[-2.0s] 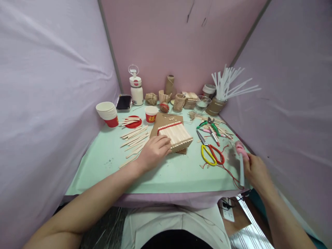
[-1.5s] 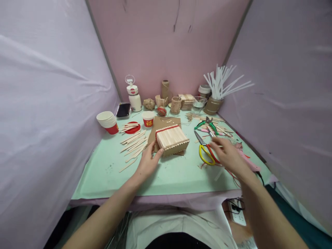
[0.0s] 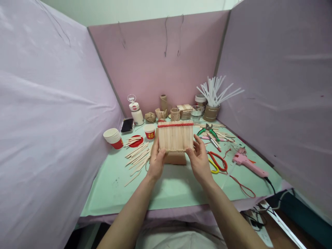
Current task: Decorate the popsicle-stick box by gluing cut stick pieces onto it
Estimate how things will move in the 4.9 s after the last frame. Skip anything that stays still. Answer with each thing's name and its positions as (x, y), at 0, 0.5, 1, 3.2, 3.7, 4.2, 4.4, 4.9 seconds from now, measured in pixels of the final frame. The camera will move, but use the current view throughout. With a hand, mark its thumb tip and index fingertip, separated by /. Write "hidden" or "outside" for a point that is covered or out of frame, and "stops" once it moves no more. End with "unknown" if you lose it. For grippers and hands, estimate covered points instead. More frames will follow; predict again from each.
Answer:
popsicle-stick box with red trim: (175, 136) (163, 136) (178, 145) (151, 131) (152, 130) (157, 132) (163, 135) (160, 141)
right hand: (187, 145)/(193, 135) (192, 155)/(197, 135) (192, 152)/(183, 144) unknown

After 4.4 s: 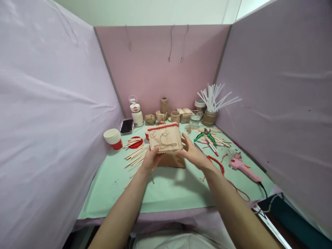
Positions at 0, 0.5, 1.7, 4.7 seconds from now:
popsicle-stick box with red trim: (165, 138) (160, 145) (167, 145) (185, 152)
left hand: (160, 146)/(158, 136) (149, 141)/(155, 141) unknown
right hand: (176, 150)/(182, 131) (167, 151)/(174, 138) (178, 139)/(173, 141) (193, 150)/(191, 152)

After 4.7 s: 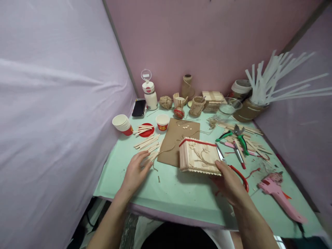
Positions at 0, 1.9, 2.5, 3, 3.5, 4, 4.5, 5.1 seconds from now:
popsicle-stick box with red trim: (200, 157) (187, 153) (188, 154) (194, 162) (187, 154) stops
wooden popsicle stick: hidden hidden hidden hidden (144, 146) (191, 145) (192, 144) (195, 150)
left hand: (152, 162)/(151, 154) (157, 148)/(158, 143) (142, 158)/(143, 156) (139, 153)/(141, 153) (140, 146)/(142, 145) (183, 144)/(187, 145) (186, 147)/(189, 145) (189, 155)/(192, 153)
right hand: (213, 160)/(208, 158) (214, 167)/(214, 152) (190, 163)/(199, 135) (198, 171)/(203, 142) (193, 167)/(201, 136) (212, 163)/(216, 142) (213, 155)/(213, 144) (214, 155)/(212, 148)

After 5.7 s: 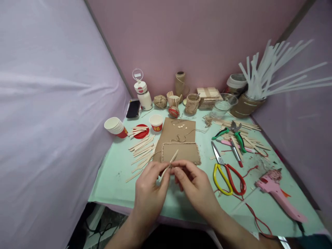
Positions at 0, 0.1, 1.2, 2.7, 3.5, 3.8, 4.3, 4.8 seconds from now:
wooden popsicle stick: (170, 163) (170, 166) (159, 153) (159, 151) (159, 151) (162, 148) stops
left hand: (167, 169)/(172, 165) (167, 169)/(171, 166) (157, 153)/(158, 152) (156, 151)/(154, 160) (158, 150)/(160, 152) stops
right hand: (175, 168)/(172, 166) (176, 167)/(173, 167) (175, 149)/(170, 143) (176, 147)/(168, 144) stops

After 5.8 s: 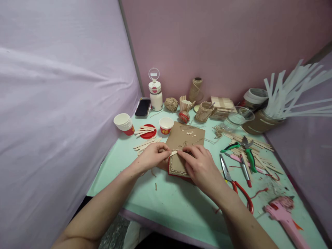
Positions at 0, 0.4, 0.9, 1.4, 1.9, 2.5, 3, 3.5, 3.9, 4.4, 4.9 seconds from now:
wooden popsicle stick: (172, 154) (173, 153) (172, 152) (174, 152) (173, 153) (158, 157) (177, 210) (185, 202) (158, 181) (160, 187) (162, 189)
green and black pruning shears: (242, 147) (242, 147) (242, 147) (242, 147) (243, 147) (242, 181) (225, 216) (217, 210) (208, 207) (194, 208) (186, 201)
left hand: (170, 154)/(171, 155) (170, 154)/(171, 155) (172, 153)/(171, 155) (176, 153)/(171, 154) (174, 154)/(171, 156) (159, 159)/(157, 163) (173, 208)/(175, 216) (182, 200)/(184, 210) (157, 182)/(156, 187) (160, 189)/(167, 187) (160, 192)/(163, 199)
right hand: (186, 158)/(177, 153) (193, 158)/(182, 149) (241, 179)/(237, 175) (239, 187)/(245, 191) (244, 155)/(249, 155) (256, 207)/(244, 197) outside/(205, 210) outside/(189, 188) (222, 248)/(198, 201) (216, 243)/(188, 197) (206, 235)/(183, 189)

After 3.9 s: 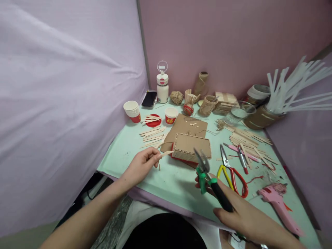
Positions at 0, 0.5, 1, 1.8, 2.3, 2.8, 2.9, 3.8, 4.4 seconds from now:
wooden popsicle stick: (163, 154) (165, 159) (167, 162) (169, 165) (169, 173) (163, 169) (161, 165) hidden hidden
green and black pruning shears: (206, 177) (193, 177) (187, 172) (188, 172) (187, 183) (187, 183) (189, 184) (196, 201) (199, 196)
left hand: (163, 155)/(161, 160) (165, 159)/(170, 160) (165, 163)/(167, 170) (168, 166)/(161, 177) (172, 174)/(174, 180) (166, 169)/(164, 176) (163, 164)/(162, 170) (174, 162)/(174, 163) (173, 165)/(173, 167)
right hand: (216, 210)/(198, 176) (211, 205)/(189, 172) (203, 198)/(184, 165) (204, 201)/(189, 175) (204, 211)/(198, 199) (203, 208)/(194, 194) (206, 212)/(197, 198) (220, 239)/(197, 213) (225, 237)/(199, 213)

